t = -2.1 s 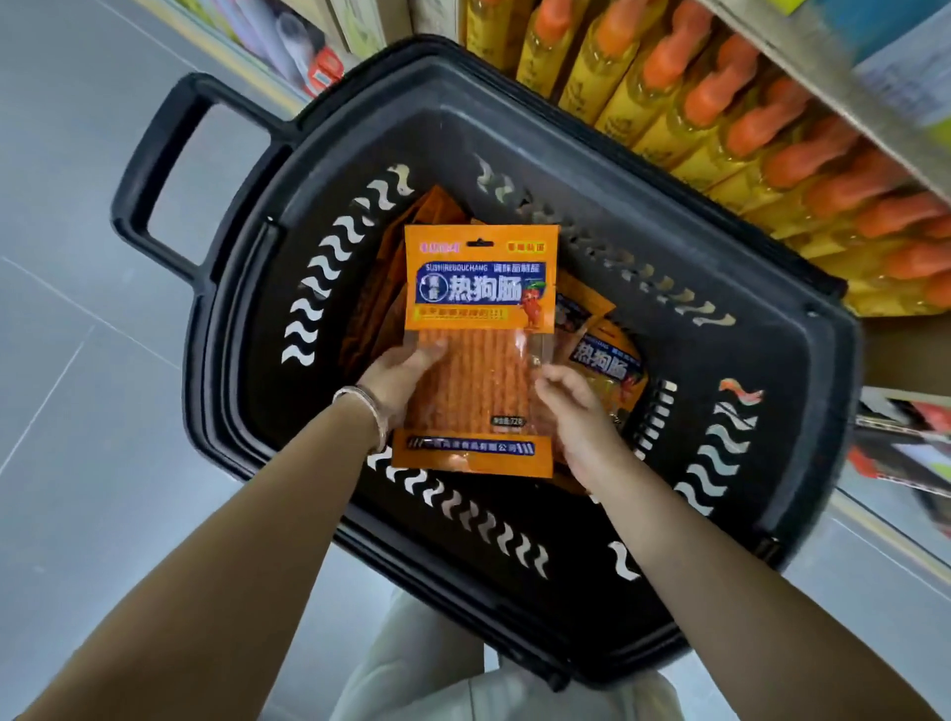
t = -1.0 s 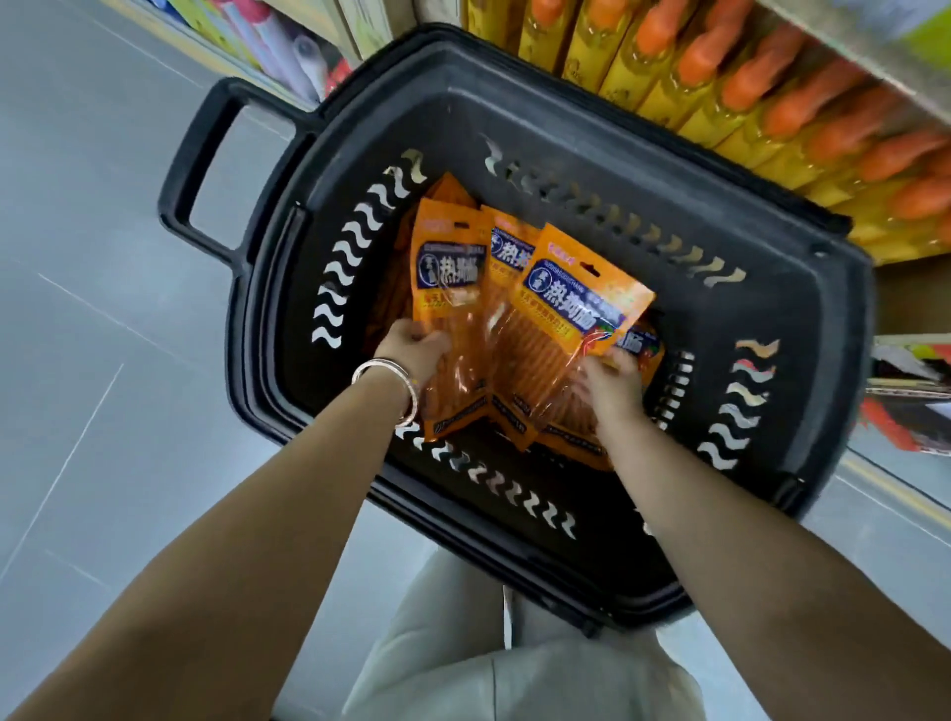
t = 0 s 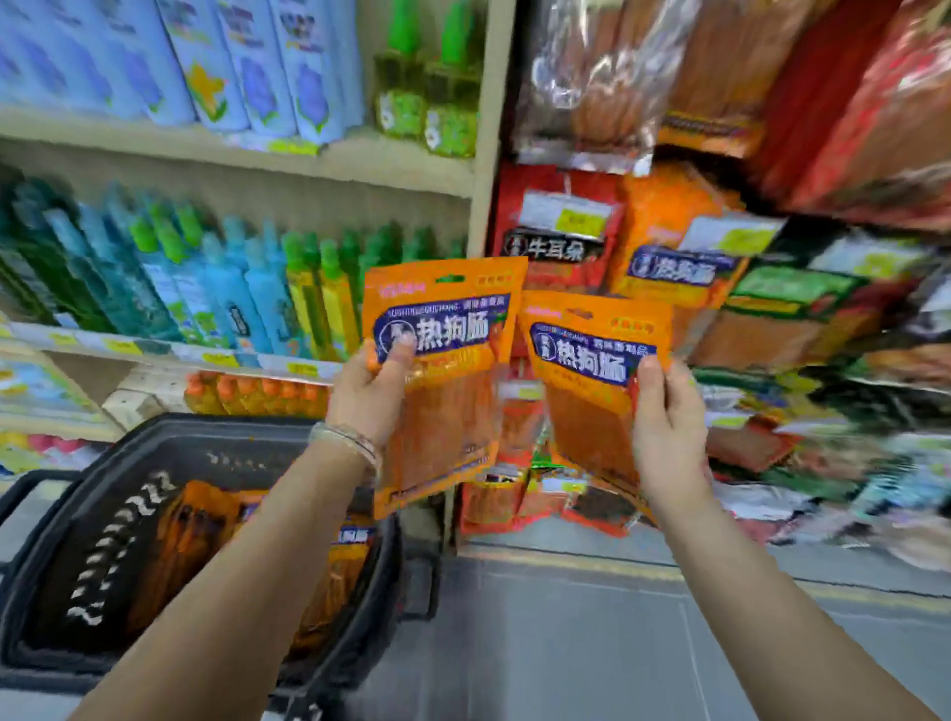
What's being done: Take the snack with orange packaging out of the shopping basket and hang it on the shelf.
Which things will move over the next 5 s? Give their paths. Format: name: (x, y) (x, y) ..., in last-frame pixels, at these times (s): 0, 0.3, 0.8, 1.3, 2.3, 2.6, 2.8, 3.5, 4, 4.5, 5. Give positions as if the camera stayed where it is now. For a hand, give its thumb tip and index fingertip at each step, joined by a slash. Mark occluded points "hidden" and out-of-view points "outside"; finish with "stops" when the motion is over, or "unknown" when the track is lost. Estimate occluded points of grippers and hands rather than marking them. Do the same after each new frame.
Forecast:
orange snack packet: (438, 379) (553, 274) (655, 71) (653, 51) (790, 52) (824, 43) (830, 31) (780, 14) (785, 22) (726, 114) hidden
orange snack packet: (594, 394) (744, 314) (837, 62) (804, 54) hidden hidden hidden hidden hidden hidden hidden
left hand: (407, 333)/(414, 348) (538, 201)/(539, 218) outside outside outside outside outside outside outside (480, 513)/(484, 499) (196, 657)/(206, 644)
right hand: (649, 359)/(627, 365) (881, 241)/(831, 251) outside outside outside outside outside outside (809, 32)/outside (574, 446)/(566, 435) (348, 613)/(338, 606)

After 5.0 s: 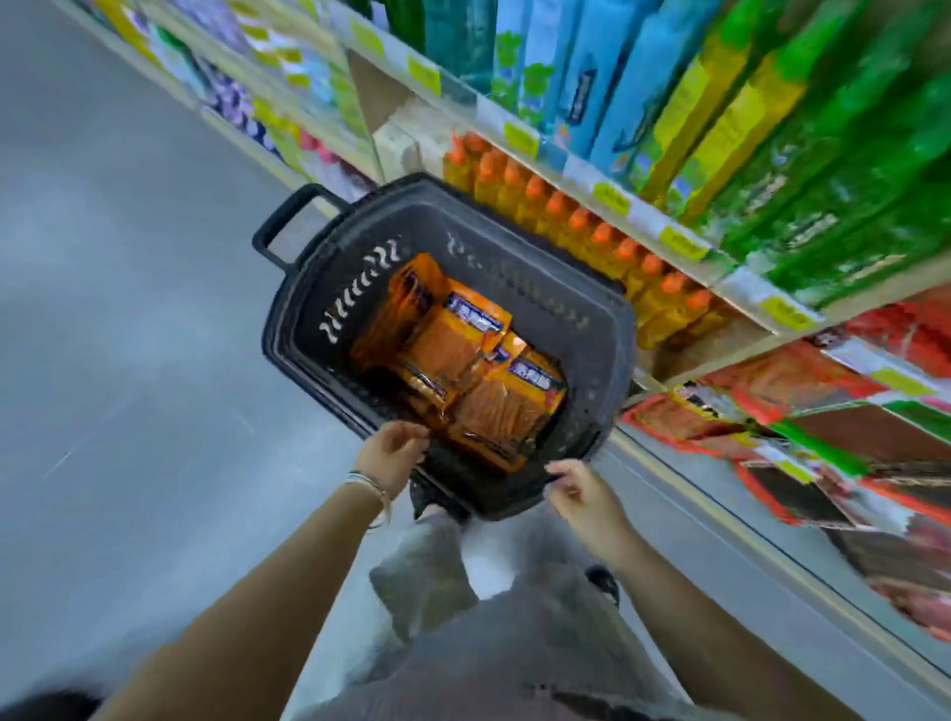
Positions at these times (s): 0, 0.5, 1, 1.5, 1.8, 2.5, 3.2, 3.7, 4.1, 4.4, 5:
orange snack packet: (505, 406) (505, 406) (509, 402) (473, 348) (455, 364) (432, 367) (417, 356) (549, 442) outside outside hidden
orange snack packet: hidden hidden hidden hidden (521, 350) (509, 393) (557, 370) (768, 513) outside hidden hidden
left hand: (418, 444)/(428, 440) (414, 358)/(415, 358) (427, 368)/(432, 369) (438, 352)/(434, 361) (427, 345)/(427, 360) (424, 364)/(427, 368) (402, 308)/(393, 342) (536, 433)/(544, 442) outside unknown
right hand: (550, 490)/(543, 477) (498, 414)/(493, 412) (516, 401)/(527, 412) (475, 370)/(485, 355) (477, 363)/(479, 362) (509, 372)/(519, 390) (549, 387)/(545, 405) (815, 570)/(781, 560) outside unknown

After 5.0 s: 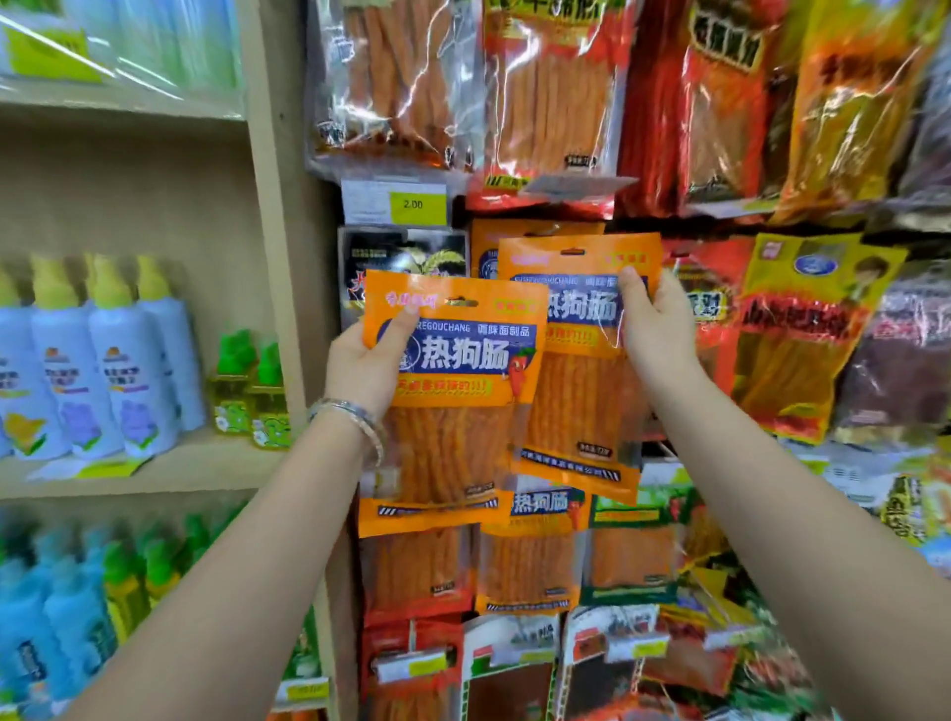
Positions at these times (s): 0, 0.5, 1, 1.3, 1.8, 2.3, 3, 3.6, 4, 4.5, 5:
orange snack packet: (446, 401) (455, 363) (448, 368) (467, 366) (557, 353) (557, 326) (546, 319) (523, 303) (520, 312) hidden hidden
orange snack packet: (580, 361) (560, 322) (553, 326) (559, 309) (559, 309) hidden hidden hidden hidden hidden hidden
left hand: (412, 301)/(413, 332) (421, 275)/(417, 300) (414, 275)/(411, 305) (434, 273)/(434, 298) (501, 270)/(480, 226) (554, 265)/(517, 186) (535, 397)/(521, 329) (529, 380)/(502, 325) (535, 415)/(531, 381) outside outside
right hand: (628, 266)/(612, 285) (601, 247)/(587, 258) (577, 270)/(584, 260) (588, 267)/(608, 241) (604, 245)/(595, 253) (600, 224)/(591, 241) (570, 332)/(577, 291) (551, 324)/(542, 281) (554, 357)/(549, 334) outside outside

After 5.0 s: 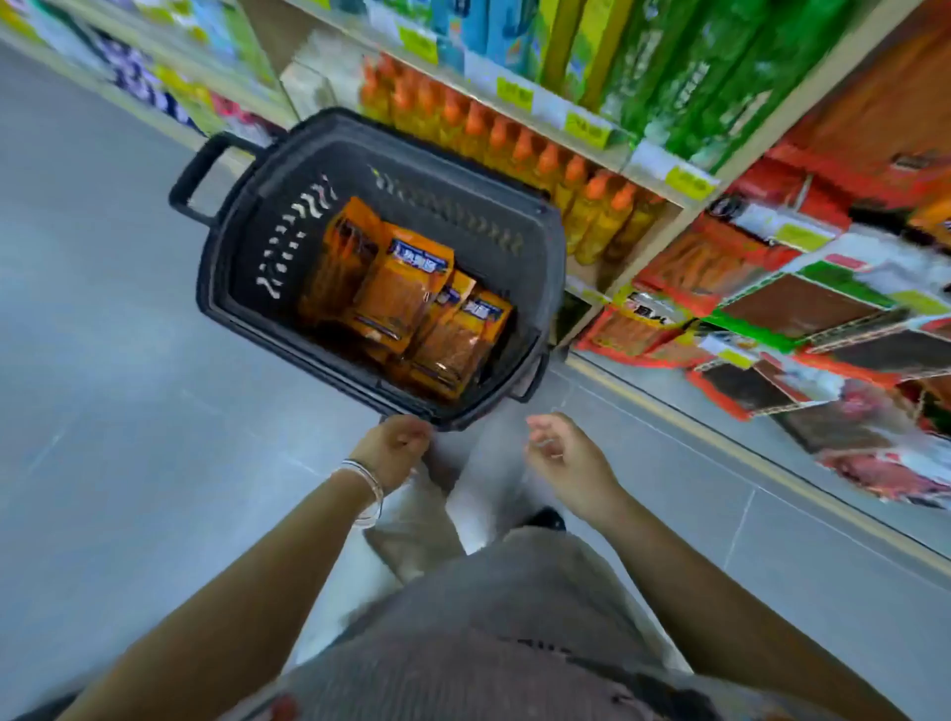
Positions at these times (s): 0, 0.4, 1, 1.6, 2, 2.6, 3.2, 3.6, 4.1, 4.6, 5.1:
orange snack packet: (398, 287) (398, 287) (402, 284) (417, 301) (359, 307) (351, 293) (371, 240) (513, 291) outside outside outside
orange snack packet: hidden hidden hidden (321, 167) (321, 167) (348, 207) (387, 166) (718, 403) outside hidden hidden
left hand: (418, 442)/(427, 435) (345, 313)/(355, 309) (358, 302)/(361, 303) (360, 292)/(358, 303) (334, 303)/(324, 293) (336, 299)/(326, 298) (354, 232)/(356, 238) (485, 246)/(462, 244) outside unknown
right hand: (526, 446)/(525, 424) (432, 345)/(439, 335) (417, 314)/(423, 323) (445, 318)/(441, 314) (414, 314)/(414, 318) (424, 309)/(426, 309) (497, 286)/(489, 298) (742, 362)/(702, 375) outside unknown

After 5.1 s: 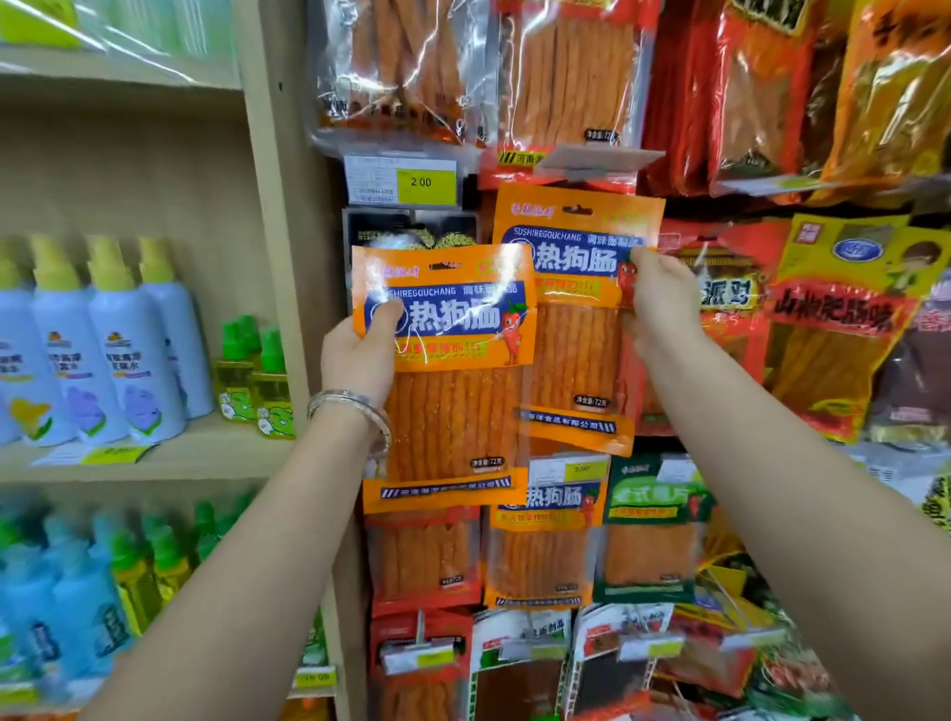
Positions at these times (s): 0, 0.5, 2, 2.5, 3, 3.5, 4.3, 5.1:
orange snack packet: (444, 376) (454, 366) (526, 335) (577, 313) (562, 306) (543, 293) (530, 373) (530, 373)
left hand: (394, 298)/(400, 330) (405, 288)/(412, 315) (480, 254)/(473, 290) (546, 230)/(529, 152) (553, 355)/(539, 291) (546, 375)/(513, 311) outside/(416, 702) outside
right hand: (630, 250)/(636, 265) (625, 235)/(631, 252) (581, 236)/(569, 261) (615, 220)/(621, 225) (600, 297)/(640, 236) (575, 316)/(568, 274) (534, 656)/(533, 629) outside

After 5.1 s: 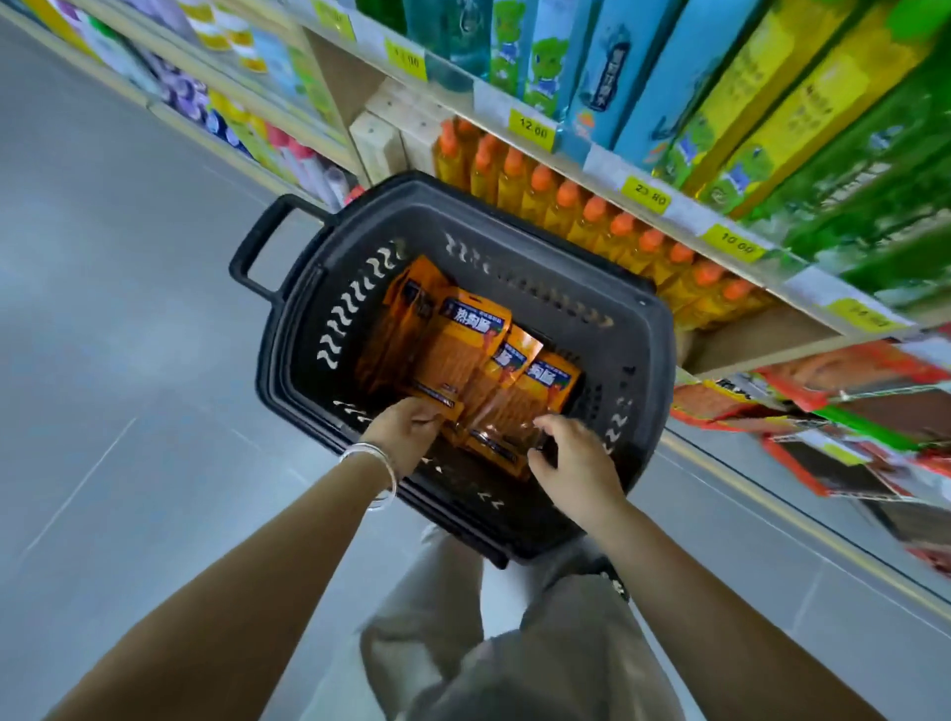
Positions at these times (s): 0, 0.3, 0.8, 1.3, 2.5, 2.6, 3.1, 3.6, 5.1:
orange snack packet: (455, 352) (455, 352) (456, 344) (501, 354) (414, 341) (406, 352) (650, 417) outside hidden
orange snack packet: (502, 372) (502, 372) (502, 372) hidden (542, 362) (568, 372) outside hidden hidden
left hand: (435, 423)/(442, 412) (426, 382)/(425, 374) (415, 364)/(416, 360) (426, 357)/(420, 358) (415, 349)/(411, 356) (413, 361)/(411, 361) (633, 428)/(640, 388) unknown
right hand: (530, 444)/(533, 415) (501, 420)/(509, 403) (465, 353)/(483, 361) (514, 360)/(514, 360) (526, 388)/(528, 397) (549, 395)/(550, 403) outside unknown

